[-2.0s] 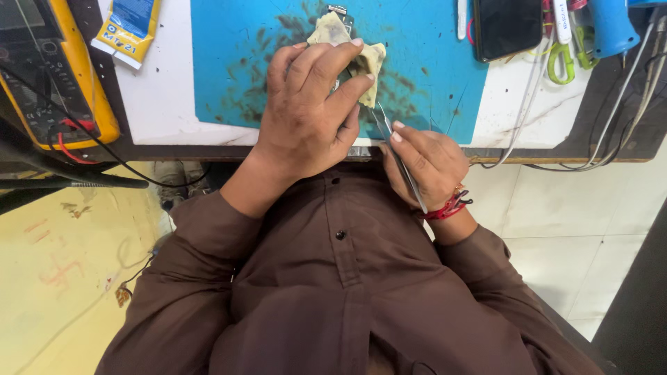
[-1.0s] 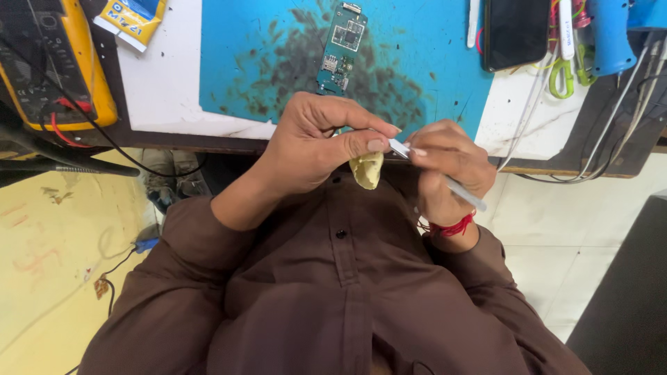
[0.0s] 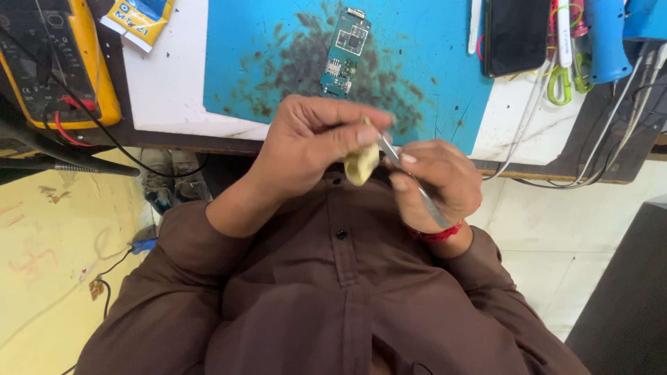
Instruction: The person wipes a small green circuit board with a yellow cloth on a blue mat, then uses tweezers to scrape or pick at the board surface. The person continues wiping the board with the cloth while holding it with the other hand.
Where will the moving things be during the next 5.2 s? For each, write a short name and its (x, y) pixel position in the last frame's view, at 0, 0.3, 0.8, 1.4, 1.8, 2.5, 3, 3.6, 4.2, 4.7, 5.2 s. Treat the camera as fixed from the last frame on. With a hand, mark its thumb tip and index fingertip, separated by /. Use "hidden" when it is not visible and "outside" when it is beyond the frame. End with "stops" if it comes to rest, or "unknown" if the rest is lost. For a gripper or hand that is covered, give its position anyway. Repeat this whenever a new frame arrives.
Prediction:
small green circuit board: (346, 54) (346, 54) (346, 54) (339, 37) (337, 34) (338, 30) (339, 31) (345, 30) (353, 44) stops
yellow cloth: (362, 160) (381, 121) (427, 102) (375, 81) (378, 81) (378, 79) (378, 75) (395, 66) (381, 96) stops
metal tweezers: (413, 181) (391, 157) (462, 130) (410, 90) (419, 84) (421, 76) (421, 75) (449, 80) (429, 92) stops
left hand: (367, 132)/(384, 123) (375, 124)/(402, 119) (376, 102)/(357, 63) (336, 82)/(350, 50) (337, 80)/(350, 48) (337, 80)/(349, 46) (338, 80)/(350, 45) (335, 78)/(346, 43) (329, 70)/(342, 34) (329, 68)/(342, 41) (331, 72)/(341, 54)
right hand: (393, 169)/(407, 157) (363, 157)/(375, 141) (443, 99)/(444, 90) (392, 81)/(393, 68) (396, 72)/(400, 63) (396, 64)/(401, 57) (396, 60)/(401, 53) (422, 57)/(427, 54) (397, 85)/(400, 77) (400, 78)/(405, 70) (400, 80)/(404, 76)

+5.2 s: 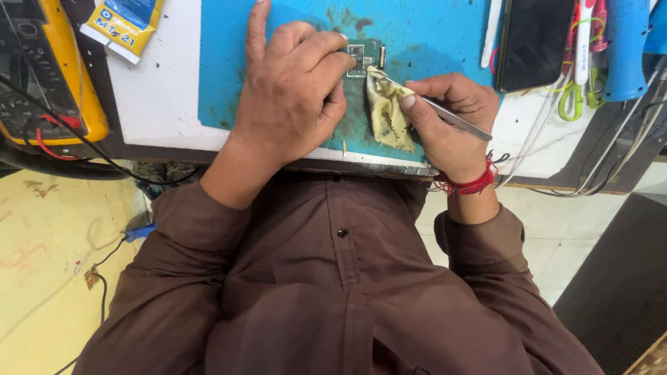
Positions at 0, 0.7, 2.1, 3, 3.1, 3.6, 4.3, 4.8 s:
yellow cloth: (389, 110) (389, 107) (383, 107) (386, 109) (383, 105) (376, 148) (372, 143) (422, 109)
metal tweezers: (437, 107) (438, 104) (427, 109) (432, 104) (431, 103) (425, 157) (380, 186) (459, 125)
left hand: (333, 86)/(344, 68) (331, 83)/(342, 69) (328, 80)/(343, 65) (332, 77)/(343, 67) (329, 80)/(342, 66) (359, 133)/(366, 105) (365, 158)/(389, 135) (350, 88)/(340, 34)
right hand: (405, 97)/(409, 91) (409, 89)/(412, 80) (397, 101)/(400, 91) (400, 90)/(404, 77) (400, 94)/(403, 82) (394, 153)/(396, 138) (354, 175)/(371, 160) (423, 106)/(429, 91)

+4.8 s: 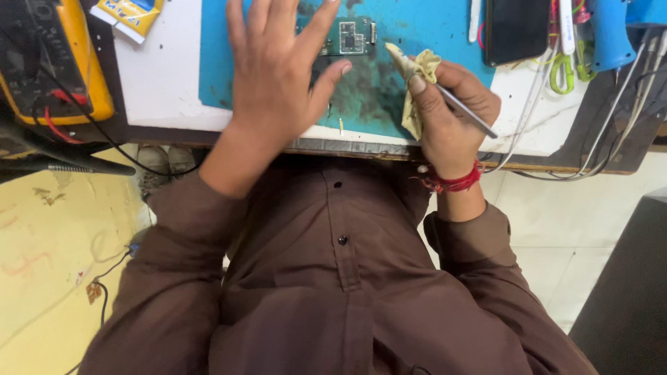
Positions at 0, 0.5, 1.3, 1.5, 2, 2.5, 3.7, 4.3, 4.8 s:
small green circuit board: (342, 37) (339, 31) (331, 16) (332, 17) (333, 16) (333, 14) (335, 9) (332, 9) (347, 41)
yellow cloth: (415, 85) (388, 84) (372, 71) (375, 71) (370, 77) (376, 70) (373, 70) (395, 69) (404, 70)
metal tweezers: (452, 99) (421, 92) (405, 95) (406, 93) (404, 94) (413, 91) (410, 87) (431, 81) (440, 91)
left hand: (344, 64)/(333, 10) (319, 46)/(337, 19) (336, 71)/(337, 54) (335, 72)/(338, 55) (336, 72)/(340, 55) (337, 72)/(339, 54) (339, 70)/(336, 53) (341, 68)/(342, 45) (358, 70)/(356, 7)
right hand: (416, 81)/(422, 67) (385, 80)/(391, 68) (382, 75)/(382, 65) (384, 70)/(383, 60) (375, 81)/(375, 70) (384, 68)/(386, 60) (373, 72)/(376, 60) (400, 58)/(404, 53) (412, 62)/(421, 55)

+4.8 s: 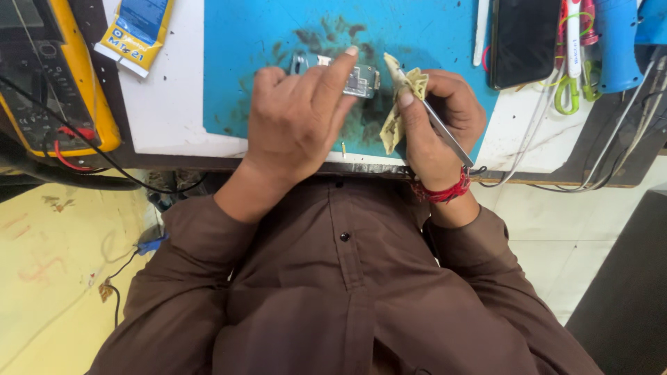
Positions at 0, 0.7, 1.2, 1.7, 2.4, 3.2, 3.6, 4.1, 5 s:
small green circuit board: (344, 77) (347, 73) (344, 69) (345, 70) (350, 68) (348, 98) stops
yellow cloth: (400, 102) (373, 107) (370, 99) (370, 96) (373, 102) (387, 163) (349, 142) (362, 149) (357, 177)
metal tweezers: (436, 122) (405, 136) (403, 131) (402, 132) (409, 132) (438, 139) (434, 30) (432, 19) (432, 19)
left hand: (356, 102)/(352, 49) (347, 101)/(334, 69) (345, 99)/(333, 72) (347, 99)/(335, 71) (349, 98)/(337, 70) (353, 145)/(351, 127) (333, 138)/(332, 117) (352, 152)/(350, 117) (359, 156)/(360, 154)
right hand: (408, 95)/(417, 88) (378, 110)/(384, 103) (378, 103)/(383, 96) (379, 100)/(385, 93) (377, 105)/(381, 97) (483, 125)/(413, 135) (426, 74)/(500, 24) (385, 140)/(385, 132) (370, 166)/(362, 144)

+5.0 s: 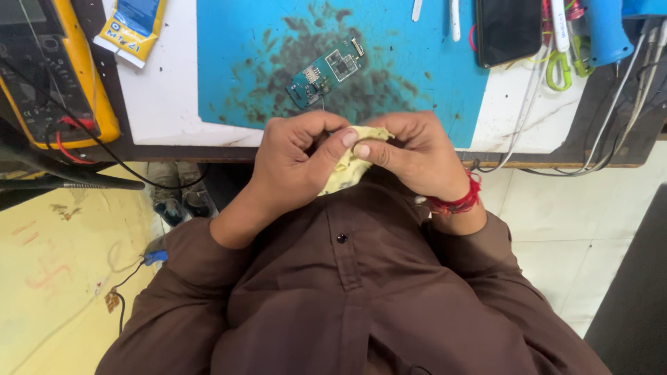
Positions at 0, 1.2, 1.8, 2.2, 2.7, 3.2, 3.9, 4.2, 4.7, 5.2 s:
small green circuit board: (325, 73) (331, 54) (333, 55) (332, 56) (331, 60) (330, 61) (326, 62) (325, 63) (330, 67) (325, 63)
yellow cloth: (349, 158) (355, 54) (350, 51) (351, 56) (349, 54) (352, 62) (343, 56) (342, 56) (366, 86) (342, 109)
left hand: (350, 134)/(351, 134) (334, 80)/(321, 43) (335, 78)/(321, 43) (335, 84)/(323, 48) (335, 85)/(324, 50) (332, 82)/(320, 49) (330, 86)/(318, 53) (331, 87)/(320, 52) (330, 88)/(318, 52) (340, 118)/(330, 80)
right hand: (362, 147)/(355, 128) (357, 69)/(349, 50) (358, 74)/(347, 51) (360, 81)/(350, 57) (360, 78)/(349, 55) (350, 92)/(353, 61) (356, 94)/(345, 57) (353, 96)/(342, 56) (382, 107)/(367, 89) (366, 138)/(350, 113)

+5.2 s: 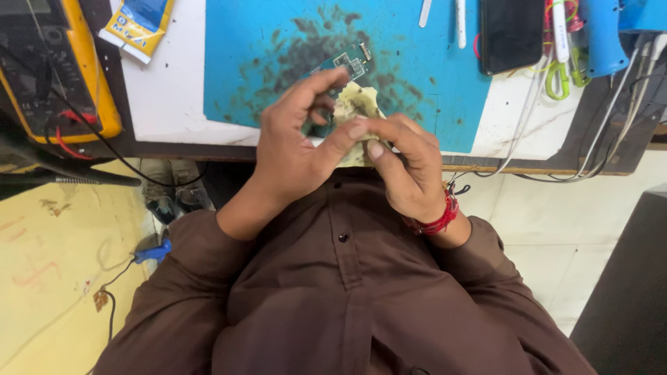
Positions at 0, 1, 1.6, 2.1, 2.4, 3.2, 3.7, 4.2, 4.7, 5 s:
yellow cloth: (355, 115) (393, 155) (365, 69) (366, 62) (372, 79) (363, 45) (369, 74) (364, 48) (372, 69) (369, 60)
left hand: (354, 125)/(344, 86) (386, 136)/(377, 133) (347, 85)/(335, 47) stops
right hand: (377, 145)/(363, 119) (402, 142)/(396, 142) (368, 99)/(360, 72) (353, 80)/(346, 45) (369, 102)/(363, 77) (356, 73)/(355, 50) (363, 91)/(357, 69) (359, 82)/(356, 61) stops

